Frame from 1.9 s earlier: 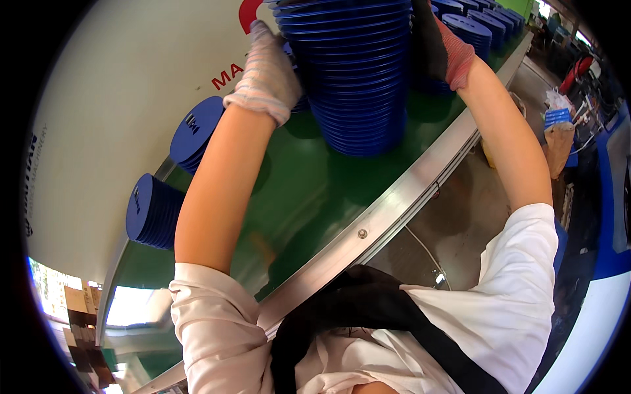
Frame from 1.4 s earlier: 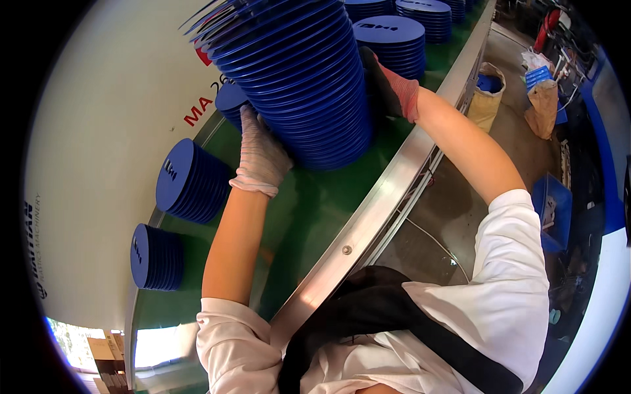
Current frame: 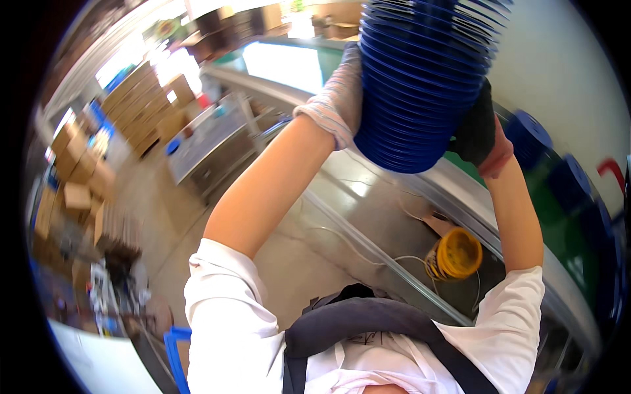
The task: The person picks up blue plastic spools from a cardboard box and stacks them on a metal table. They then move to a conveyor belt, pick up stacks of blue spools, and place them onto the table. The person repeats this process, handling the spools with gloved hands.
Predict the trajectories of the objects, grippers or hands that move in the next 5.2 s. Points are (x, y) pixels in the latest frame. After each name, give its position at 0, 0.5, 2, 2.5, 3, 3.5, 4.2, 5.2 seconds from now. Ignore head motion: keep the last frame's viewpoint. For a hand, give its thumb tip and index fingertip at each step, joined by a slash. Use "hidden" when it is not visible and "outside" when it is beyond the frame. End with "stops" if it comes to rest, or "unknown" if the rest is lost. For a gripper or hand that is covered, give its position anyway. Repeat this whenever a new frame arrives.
tall stack of blue spools: (419, 84) (200, 111) (179, 125) (188, 125) stops
left hand: (363, 86)/(376, 57) (186, 145)/(200, 135) (174, 143)/(181, 145) (183, 136)/(189, 138) (185, 137)/(189, 137) (176, 146)/(179, 149) (190, 178)/(194, 180) (394, 177)/(423, 184)
right hand: (465, 75)/(436, 75) (241, 113)/(234, 119) (190, 126)/(189, 128) (202, 131)/(203, 131) (203, 129)/(204, 129) (196, 148)/(199, 150) (174, 258)/(182, 262) (297, 328)/(302, 329)

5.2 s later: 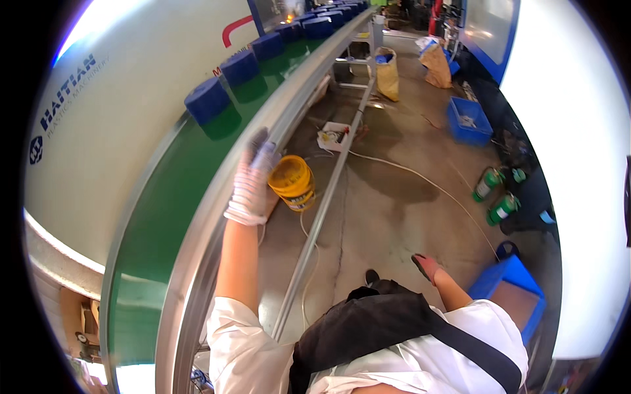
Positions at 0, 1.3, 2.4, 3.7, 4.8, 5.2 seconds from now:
short stack of blue spools: (208, 101) (186, 76) (215, 58) outside outside outside
short stack of blue spools: (240, 69) (240, 69) (239, 70) (373, 358) hidden hidden
left hand: (261, 149)/(261, 135) (168, 78)/(173, 80) (220, 67)/(217, 74) outside outside outside
right hand: (411, 257)/(409, 255) (197, 64)/(195, 63) (230, 43)/(219, 59) (312, 346)/(302, 370) outside outside

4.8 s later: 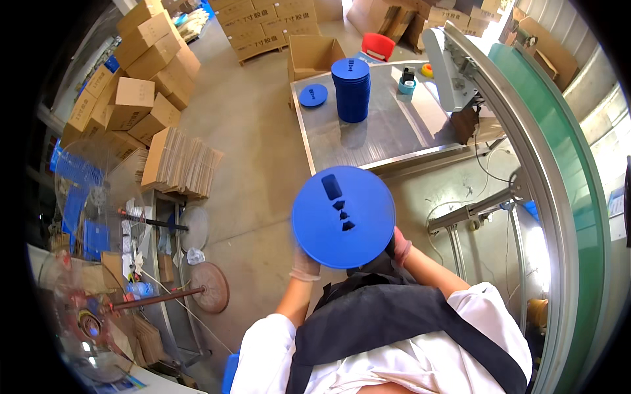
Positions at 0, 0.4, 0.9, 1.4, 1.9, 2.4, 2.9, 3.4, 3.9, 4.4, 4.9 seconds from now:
short stack of blue spools: (343, 217) (321, 123) (313, 91) stops
left hand: (303, 230)/(314, 219) (299, 145)/(308, 143) (298, 103)/(309, 109) (304, 101)/(314, 108) (285, 135)/(288, 140) (360, 212)/(357, 210) (432, 280)/(427, 280) (490, 387)/(487, 386) outside unknown
right hand: (378, 217)/(369, 208) (347, 152)/(347, 144) (338, 121)/(331, 120) (338, 128)/(336, 127) (345, 172)/(345, 177) (314, 353)/(312, 353) (357, 344)/(359, 344) (357, 393)/(359, 392) outside unknown

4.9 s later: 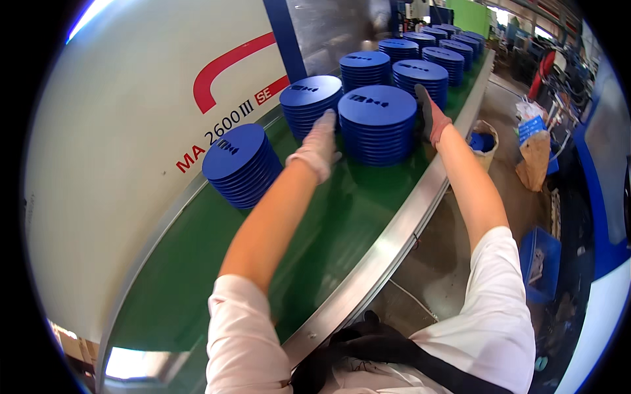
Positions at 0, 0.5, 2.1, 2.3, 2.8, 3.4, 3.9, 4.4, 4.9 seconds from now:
short stack of blue spools: (378, 123) (341, 84) (112, 250) (101, 372) hidden hidden hidden hidden hidden
short stack of blue spools: (242, 164) (242, 164) (176, 295) outside hidden hidden hidden hidden hidden
left hand: (321, 114)/(337, 124) (267, 90)/(283, 65) (134, 302)/(136, 276) outside/(125, 387) unknown
right hand: (419, 85)/(405, 99) (386, 46)/(361, 48) (145, 231)/(129, 255) (116, 361)/(109, 361) unknown

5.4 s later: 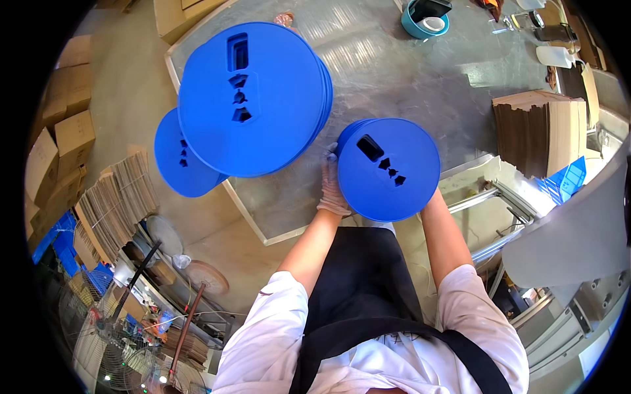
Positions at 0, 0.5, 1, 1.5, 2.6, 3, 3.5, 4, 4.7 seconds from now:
short stack of blue spools: (388, 169) (389, 176) (404, 190) (402, 316) outside (407, 391) (401, 389) (365, 373) (363, 375)
short stack of blue spools: (347, 135) (374, 133) stops
left hand: (354, 168)/(348, 151) (326, 144)/(353, 136) (346, 169)/(355, 152) (336, 376)/(269, 298) outside outside outside/(312, 350) outside/(273, 326) outside/(271, 333)
right hand: (420, 144)/(405, 133) (435, 194)/(420, 179) (437, 208)/(421, 193) (411, 361)/(490, 258) (476, 358)/(450, 333) (472, 374)/(480, 327) (535, 387)/(505, 290) (504, 329)/(412, 310) (459, 347)/(410, 308)

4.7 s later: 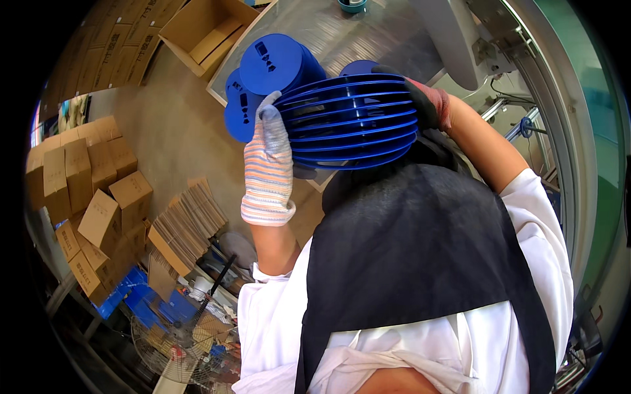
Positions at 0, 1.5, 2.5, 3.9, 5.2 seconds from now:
short stack of blue spools: (345, 122) (370, 87) hidden hidden hidden
single blue plastic spool: hidden (370, 87) (357, 73) (301, 78) (304, 81)
left hand: (254, 106)/(289, 102) (334, 82)/(336, 73) (311, 93)/(319, 83) (188, 148)/(228, 138) (203, 136)/(237, 120)
right hand: (379, 76)/(357, 87) (396, 83)/(396, 70) (402, 81)/(403, 64) (402, 86)/(399, 76) (438, 92)/(400, 60)

